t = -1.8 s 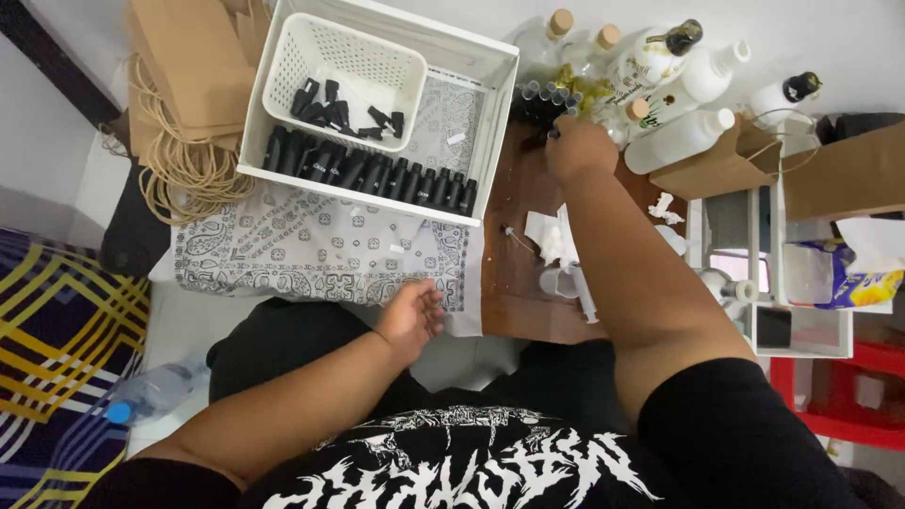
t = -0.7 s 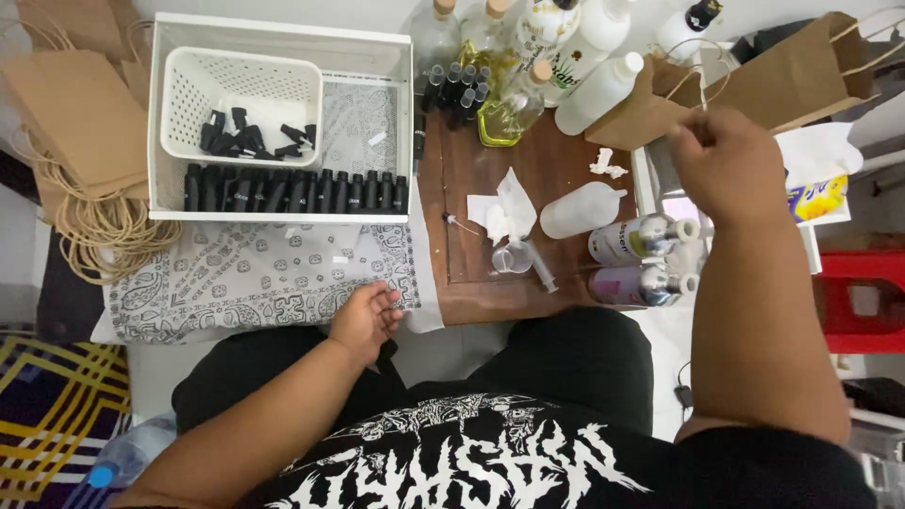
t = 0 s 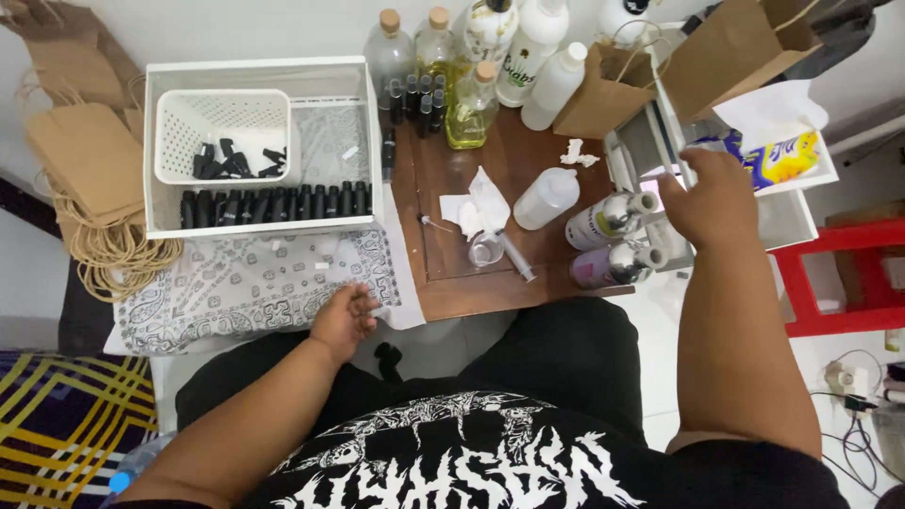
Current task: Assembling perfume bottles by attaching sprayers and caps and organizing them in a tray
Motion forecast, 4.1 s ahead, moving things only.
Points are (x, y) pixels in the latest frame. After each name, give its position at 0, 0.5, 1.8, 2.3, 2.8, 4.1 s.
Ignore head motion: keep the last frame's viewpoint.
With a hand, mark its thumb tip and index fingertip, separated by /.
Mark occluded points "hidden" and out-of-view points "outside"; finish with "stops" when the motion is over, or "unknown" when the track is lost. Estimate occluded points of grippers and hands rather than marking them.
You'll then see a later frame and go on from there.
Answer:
small black perfume bottle: hidden hidden hidden hidden (370, 256) (405, 268)
left hand: (354, 282)/(368, 289) (359, 289)/(359, 294) (302, 214)/(259, 217) (294, 205)/(267, 229) (370, 278)/(362, 272) (375, 297)/(379, 303)
right hand: (666, 175)/(683, 156) (601, 191)/(607, 175) (614, 214)/(599, 196) (616, 212)/(596, 191) (615, 213)/(595, 193) (660, 258)/(666, 251)

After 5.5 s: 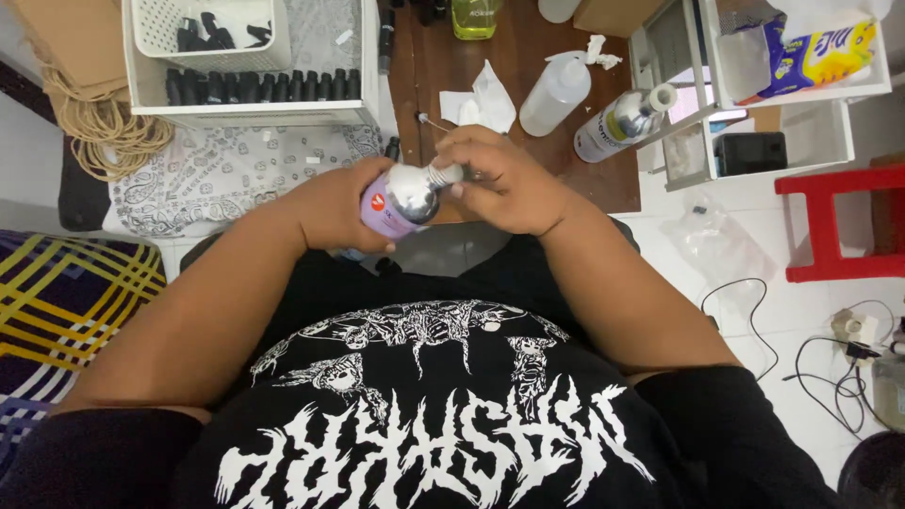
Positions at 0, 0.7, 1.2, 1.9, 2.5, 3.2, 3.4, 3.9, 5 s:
aluminium bottle with purple label: (400, 199) (436, 217) (429, 169) (434, 163) stops
white screw cap: (450, 173) (493, 195) (564, 154) (562, 162) (563, 167) stops
left hand: (393, 257)/(395, 173) (436, 263)/(436, 194) (438, 216)/(428, 152) (432, 196)/(427, 142) (436, 189)/(428, 141) (431, 190)/(428, 139) (437, 186)/(431, 134) stops
right hand: (450, 185)/(437, 160) (499, 210)/(497, 203) (564, 163)/(572, 147) (561, 166)/(569, 156) (562, 172)/(569, 161) stops

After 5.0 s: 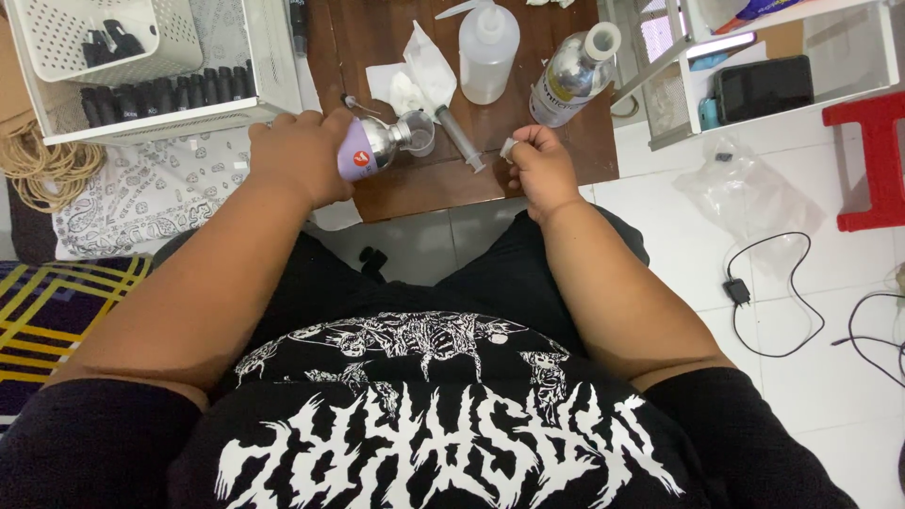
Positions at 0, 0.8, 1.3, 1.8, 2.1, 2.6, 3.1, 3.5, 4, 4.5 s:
aluminium bottle with purple label: (363, 148) (362, 148) (363, 148) (364, 149) (365, 148) (365, 148) (368, 139) (333, 173) (358, 190) (362, 191)
white screw cap: (509, 148) (509, 150) (508, 150) (509, 149) (508, 150) (509, 150) (510, 150) (511, 151) (488, 170) (344, 185)
left hand: (350, 186)/(342, 122) (347, 185)/(341, 124) (346, 188)/(341, 123) (347, 188)/(342, 126) (350, 187)/(342, 127) (349, 189)/(341, 128) (380, 194)/(349, 121) (363, 196)/(307, 160) (379, 225)/(335, 159) (373, 226)/(350, 166)
right hand: (510, 154)/(515, 141) (511, 155)/(514, 144) (512, 155)/(515, 144) (512, 156)/(514, 143) (512, 155)/(515, 142) (512, 156)/(515, 142) (512, 156)/(515, 144) (510, 157)/(515, 144) (485, 176)/(494, 157) (345, 199)/(325, 169)

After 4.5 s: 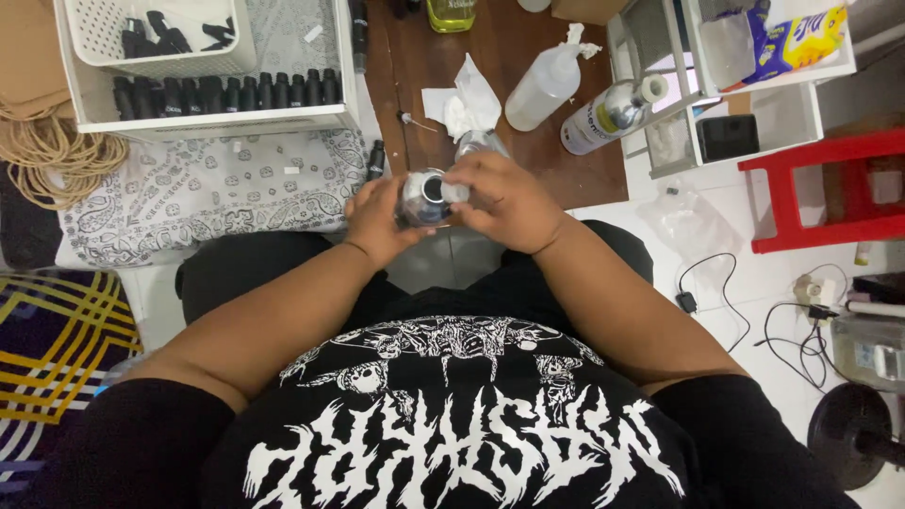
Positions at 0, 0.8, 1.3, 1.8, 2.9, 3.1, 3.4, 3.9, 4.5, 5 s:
aluminium bottle with purple label: (423, 201) (423, 200) (423, 203) (427, 201) (424, 199) (424, 200) (423, 198) (512, 169) (603, 159) (595, 164)
white screw cap: (455, 189) (428, 184) (434, 193) (435, 189) (435, 187) (432, 188) (436, 186) (567, 144) (659, 138) (652, 140)
left hand: (433, 234)/(410, 178) (430, 233)/(413, 173) (429, 234)/(413, 177) (429, 232)/(412, 176) (427, 234)/(411, 178) (425, 233)/(411, 178) (425, 231)/(412, 175) (421, 229)/(404, 176) (415, 222)/(408, 187) (414, 222)/(410, 191)
right hand: (451, 203)/(441, 174) (437, 202)/(421, 185) (432, 211)/(434, 182) (416, 224)/(436, 176) (440, 202)/(453, 175) (435, 204)/(431, 173) (430, 202)/(444, 173) (548, 155)/(566, 126) (642, 142)/(661, 130) (634, 144)/(661, 135)

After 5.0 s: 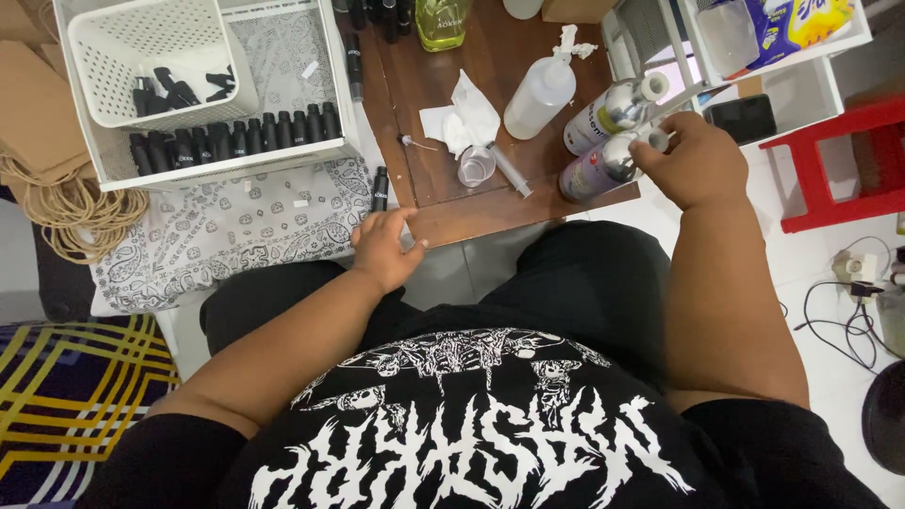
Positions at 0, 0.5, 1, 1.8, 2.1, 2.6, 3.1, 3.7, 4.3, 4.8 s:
aluminium bottle with white and yellow label: (607, 116) (607, 116) (604, 114) (649, 75) (746, 59) (451, 256) (405, 259) (406, 271) (419, 268) (433, 252)
white screw cap: (653, 86) (653, 86) (653, 90) (713, 53) (872, 68) (485, 235) (442, 233) (447, 259) (464, 248) (480, 223)
left hand: (423, 243)/(416, 212) (425, 242)/(417, 222) (424, 240)/(420, 224) (420, 234)/(420, 222) (423, 235)/(421, 220) (460, 307)/(420, 223) (428, 288)/(391, 237) (423, 297)/(392, 249) (429, 304)/(401, 252) (436, 289)/(413, 237)
right hand: (636, 147)/(663, 133) (617, 142)/(648, 138) (640, 88)/(657, 78) (683, 47)/(713, 66) (842, 33)/(848, 30) (459, 246)/(465, 218) (426, 237)/(435, 219) (439, 280)/(418, 241) (470, 260)/(451, 244) (472, 232)/(464, 219)

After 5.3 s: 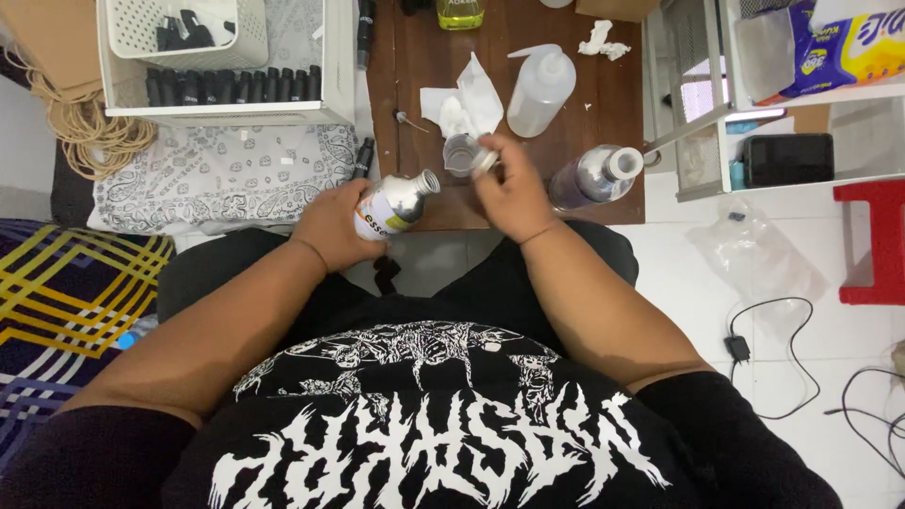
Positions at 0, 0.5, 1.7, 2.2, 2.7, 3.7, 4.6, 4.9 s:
aluminium bottle with white and yellow label: (390, 206) (397, 180) (400, 169) (402, 168) (405, 167) (397, 159) (391, 218) (379, 214)
white screw cap: (484, 161) (485, 189) (488, 206) (490, 208) (492, 209) (488, 199) (430, 212) (418, 202)
left hand: (387, 249)/(372, 190) (392, 221)/(377, 165) (391, 205)/(376, 143) (390, 204)/(377, 143) (392, 204)/(380, 141) (412, 208)/(382, 148) (390, 255)/(381, 192) (383, 257)/(375, 187)
right hand: (479, 173)/(480, 140) (482, 189)/(485, 175) (485, 206)/(485, 198) (488, 205)/(486, 199) (493, 207)/(489, 202) (482, 209)/(487, 192) (429, 227)/(418, 194) (412, 215)/(413, 184)

